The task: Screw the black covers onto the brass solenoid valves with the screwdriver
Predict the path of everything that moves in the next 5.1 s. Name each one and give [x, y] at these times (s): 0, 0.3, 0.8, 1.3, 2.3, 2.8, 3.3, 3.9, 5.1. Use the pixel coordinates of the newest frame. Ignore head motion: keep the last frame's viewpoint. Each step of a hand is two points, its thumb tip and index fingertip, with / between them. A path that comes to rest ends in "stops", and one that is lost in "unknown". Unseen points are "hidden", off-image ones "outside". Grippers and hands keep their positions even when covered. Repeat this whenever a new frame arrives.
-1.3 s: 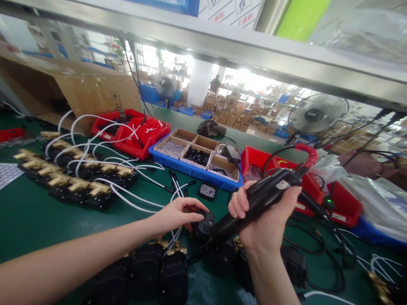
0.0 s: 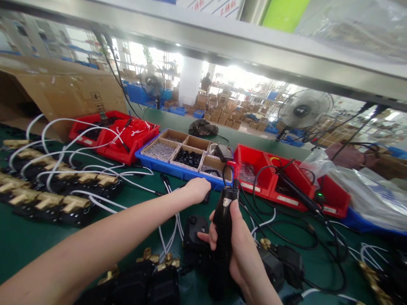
black electric screwdriver: [223, 233] [222, 236] [226, 236] [224, 237] [225, 236] [225, 237] [225, 237] [225, 235] [234, 173]
left hand: [212, 197]/[209, 192] [211, 196]/[207, 193] [200, 206]/[201, 209] [198, 219]/[195, 222] [200, 221]/[197, 225] [197, 219]/[195, 220] [197, 220]/[193, 220] [201, 226]/[201, 216] [200, 230]/[195, 222]
right hand: [234, 197]/[210, 219] [235, 198]/[211, 219] [237, 198]/[212, 218] [236, 198]/[211, 218] [236, 197]/[211, 217] [237, 198]/[211, 217] [236, 197]/[211, 218] [235, 197]/[211, 217] [267, 152]/[217, 169]

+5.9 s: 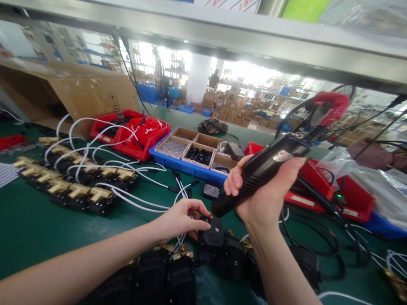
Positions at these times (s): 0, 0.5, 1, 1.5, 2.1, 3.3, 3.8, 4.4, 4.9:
black electric screwdriver: [262, 169] [393, 239] [373, 235] [253, 181] [230, 173] [219, 173] stops
solenoid valve with black cover: [212, 235] [205, 270] stops
solenoid valve with black cover: [181, 280] [210, 264] [185, 253] [189, 242] [188, 239] [188, 241] stops
left hand: [214, 229]/[209, 220] [210, 280]/[213, 260] [180, 280]/[192, 241] [185, 230]/[188, 221] [188, 228]/[188, 221] [186, 232]/[188, 222] [186, 231]/[187, 223] stops

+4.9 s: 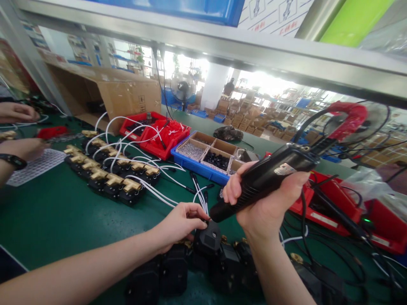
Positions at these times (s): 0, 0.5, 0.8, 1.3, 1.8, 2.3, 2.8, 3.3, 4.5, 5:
black electric screwdriver: [265, 178] [262, 178] [263, 179] [268, 179] [263, 179] [256, 178] [264, 182] [314, 239] [192, 169] [173, 169]
solenoid valve with black cover: [208, 240] [208, 241] [208, 241] [208, 241] [208, 242] [208, 241] [208, 244] [202, 291] stops
solenoid valve with black cover: [174, 271] [174, 271] [174, 271] [174, 271] [174, 271] [174, 271] [174, 271] [176, 283] [182, 236] [181, 235]
left hand: [208, 226]/[207, 222] [210, 231]/[208, 224] [210, 227]/[208, 224] [210, 232]/[208, 224] [210, 233]/[211, 223] [209, 232]/[204, 222] [210, 235]/[207, 225] outside/[193, 253] [178, 226]/[179, 217] [177, 227]/[173, 220]
right hand: [303, 167]/[239, 176] [302, 166]/[239, 177] [305, 168]/[240, 177] [323, 169]/[244, 180] [305, 168]/[240, 177] [301, 162]/[236, 176] [327, 174]/[245, 184] unknown

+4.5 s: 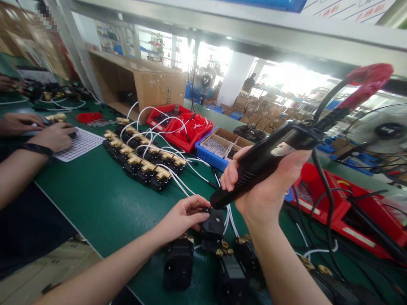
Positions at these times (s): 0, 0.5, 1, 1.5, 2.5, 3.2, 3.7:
black electric screwdriver: [264, 161] [249, 157] [247, 157] [246, 159] [269, 190] [232, 164] [224, 165]
solenoid valve with black cover: [213, 226] [213, 226] [214, 226] [215, 226] [213, 258] stops
solenoid valve with black cover: [179, 263] [179, 263] [179, 263] [179, 263] [179, 258] [183, 240] [184, 241]
left hand: [213, 216]/[209, 208] [212, 217]/[204, 210] [213, 218]/[205, 212] [213, 220]/[206, 213] [176, 267]/[178, 242] [179, 228]/[180, 222] [180, 229]/[180, 223]
right hand: [321, 142]/[236, 159] [271, 133]/[219, 159] [265, 135]/[216, 161] [273, 144]/[220, 166] unknown

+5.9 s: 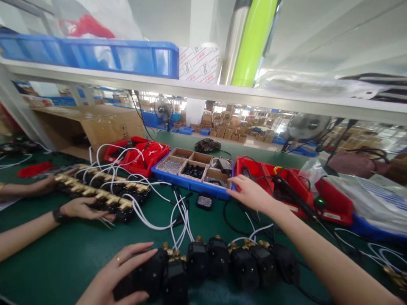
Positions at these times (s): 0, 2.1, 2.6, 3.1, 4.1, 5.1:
row of brass solenoid valves with white wires: [92, 197] [92, 197] [92, 197] [117, 212] [136, 216] [150, 249]
left hand: [143, 287]/[151, 255] [119, 209]/[122, 213] [100, 263]/[102, 248] [123, 214]/[126, 218] [107, 218]/[113, 235] [94, 236]/[91, 227]

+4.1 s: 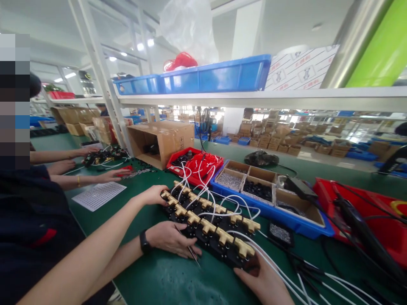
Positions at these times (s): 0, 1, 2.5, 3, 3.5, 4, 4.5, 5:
row of brass solenoid valves with white wires: [205, 229] [228, 277] [247, 294] outside outside outside stops
left hand: [192, 229]/[195, 249] [178, 243]/[172, 231] [200, 261]/[204, 249] outside/[218, 280] outside/[218, 271] [217, 207]/[212, 217] [202, 204]/[199, 212] [167, 245]/[163, 256]
right hand: [239, 265]/[242, 243] outside/[287, 295] outside outside unknown

